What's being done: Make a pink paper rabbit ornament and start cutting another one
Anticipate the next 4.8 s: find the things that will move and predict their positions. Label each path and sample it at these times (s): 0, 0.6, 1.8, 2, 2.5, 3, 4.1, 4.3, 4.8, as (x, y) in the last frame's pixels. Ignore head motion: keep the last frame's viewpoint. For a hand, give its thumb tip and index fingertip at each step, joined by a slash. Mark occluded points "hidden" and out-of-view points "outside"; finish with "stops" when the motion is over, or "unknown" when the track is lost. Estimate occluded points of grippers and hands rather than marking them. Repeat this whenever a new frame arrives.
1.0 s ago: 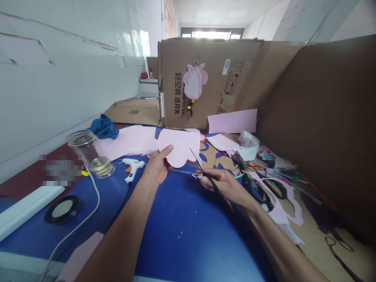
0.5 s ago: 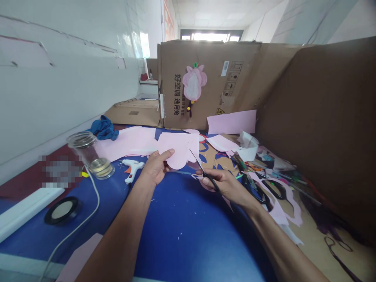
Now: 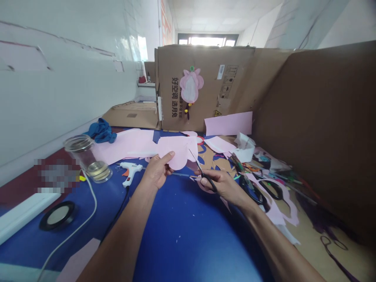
pink paper cutout: (177, 151) (179, 149) (181, 150) (181, 150) (182, 151) stops
left hand: (178, 152)/(174, 155) (181, 152)/(177, 154) (182, 151)/(177, 154) (181, 153)/(178, 154) (183, 153)/(179, 155) (184, 154)/(180, 156) (187, 155)/(183, 157) (187, 155)/(183, 157) (189, 158)/(186, 159)

